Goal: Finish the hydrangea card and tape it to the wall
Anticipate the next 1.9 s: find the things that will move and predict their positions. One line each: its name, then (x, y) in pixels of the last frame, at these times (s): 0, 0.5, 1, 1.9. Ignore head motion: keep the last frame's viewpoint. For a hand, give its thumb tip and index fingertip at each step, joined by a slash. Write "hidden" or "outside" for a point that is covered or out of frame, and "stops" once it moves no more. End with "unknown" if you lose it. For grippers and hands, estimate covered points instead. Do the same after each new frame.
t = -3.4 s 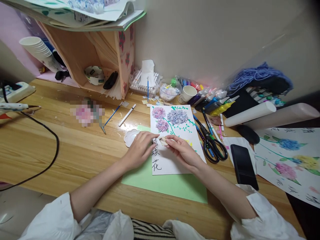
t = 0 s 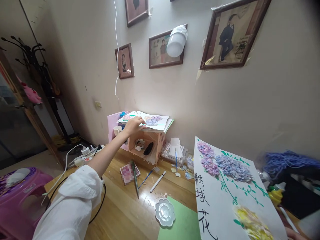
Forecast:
card with pastel hydrangeas and green leaves: (146, 120) (146, 120) (148, 121) (149, 127)
left hand: (145, 125)/(145, 125) (148, 127)/(148, 129) (150, 132)/(153, 130) (100, 135)/(105, 131)

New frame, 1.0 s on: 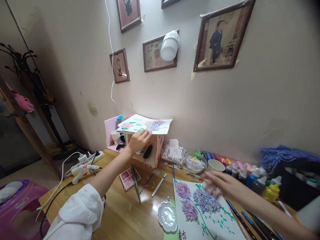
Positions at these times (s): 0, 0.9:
left hand: (149, 136)/(151, 133) (99, 141)/(103, 137)
right hand: (206, 173)/(202, 178) (177, 139)/(173, 134)

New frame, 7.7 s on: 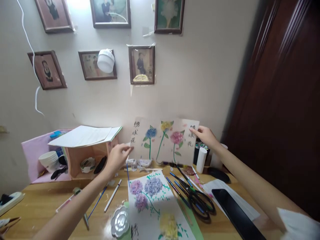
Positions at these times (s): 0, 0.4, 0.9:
card with blue, yellow and pink stemmed flowers: (164, 141) (153, 120) (151, 123)
left hand: (133, 148)/(132, 153) (135, 125)/(132, 124) unknown
right hand: (187, 129)/(189, 133) (171, 110)/(172, 109) (170, 112)/(172, 112)

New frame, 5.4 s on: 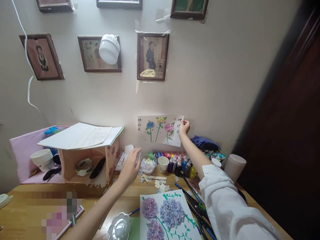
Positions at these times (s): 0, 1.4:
left hand: (138, 158)/(142, 151) (143, 127)/(148, 117)

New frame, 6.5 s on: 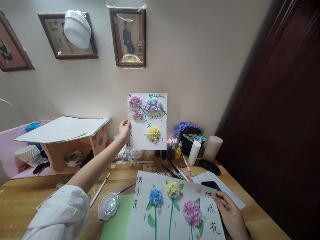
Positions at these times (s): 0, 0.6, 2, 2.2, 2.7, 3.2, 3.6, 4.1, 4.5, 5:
hydrangea card with purple and yellow blooms on a vine: (147, 121) hidden (161, 170) (160, 171) (140, 182) (148, 220) (154, 215) stops
card with blue, yellow and pink stemmed flowers: (175, 210) (187, 175) (183, 160) (183, 160) (176, 188) (184, 228) outside stops
roll of tape with printed wrapper: (74, 159) (74, 159) (74, 159) (74, 159) (74, 159) (74, 159) (74, 159) (67, 162) (67, 176) (96, 184)
right hand: (212, 195)/(213, 195) (222, 200)/(223, 201) (194, 210)/(200, 197) (197, 207)/(199, 195) (196, 229)/(194, 220) outside (182, 202)/(182, 212) (112, 191)/(117, 199) (106, 189)/(106, 189) (116, 179)/(114, 182)

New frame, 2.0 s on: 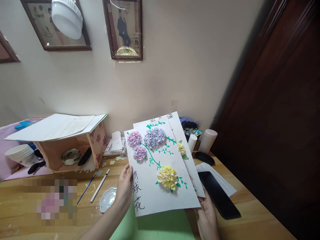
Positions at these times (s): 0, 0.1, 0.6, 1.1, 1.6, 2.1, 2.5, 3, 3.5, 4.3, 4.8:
hydrangea card with purple and yellow blooms on a vine: (160, 163) (159, 164) (140, 175) (149, 209) (154, 204) stops
card with blue, yellow and pink stemmed flowers: (181, 152) (181, 153) (174, 179) (183, 214) (190, 223) stops
roll of tape with printed wrapper: (70, 156) (70, 156) (70, 156) (70, 156) (70, 156) (64, 160) (66, 173) (97, 178) (116, 180) (146, 185) (146, 176)
left hand: (135, 166)/(133, 164) (134, 167)/(131, 165) (112, 182)/(110, 176) (122, 206)/(122, 200) (122, 203)/(126, 199) (77, 157)/(75, 154) (74, 178)/(74, 182) (114, 190)/(108, 201) (129, 182)/(122, 194) (146, 167)/(146, 170) (149, 160)/(149, 161)
right hand: (192, 197)/(196, 186) (194, 194)/(196, 184) (194, 214)/(192, 206) (194, 232)/(187, 228) (180, 191)/(181, 199) (114, 184)/(119, 192) (107, 183)/(108, 183) (117, 173)/(115, 176) (134, 177)/(129, 181) (157, 163)/(152, 158) (187, 186)/(185, 179)

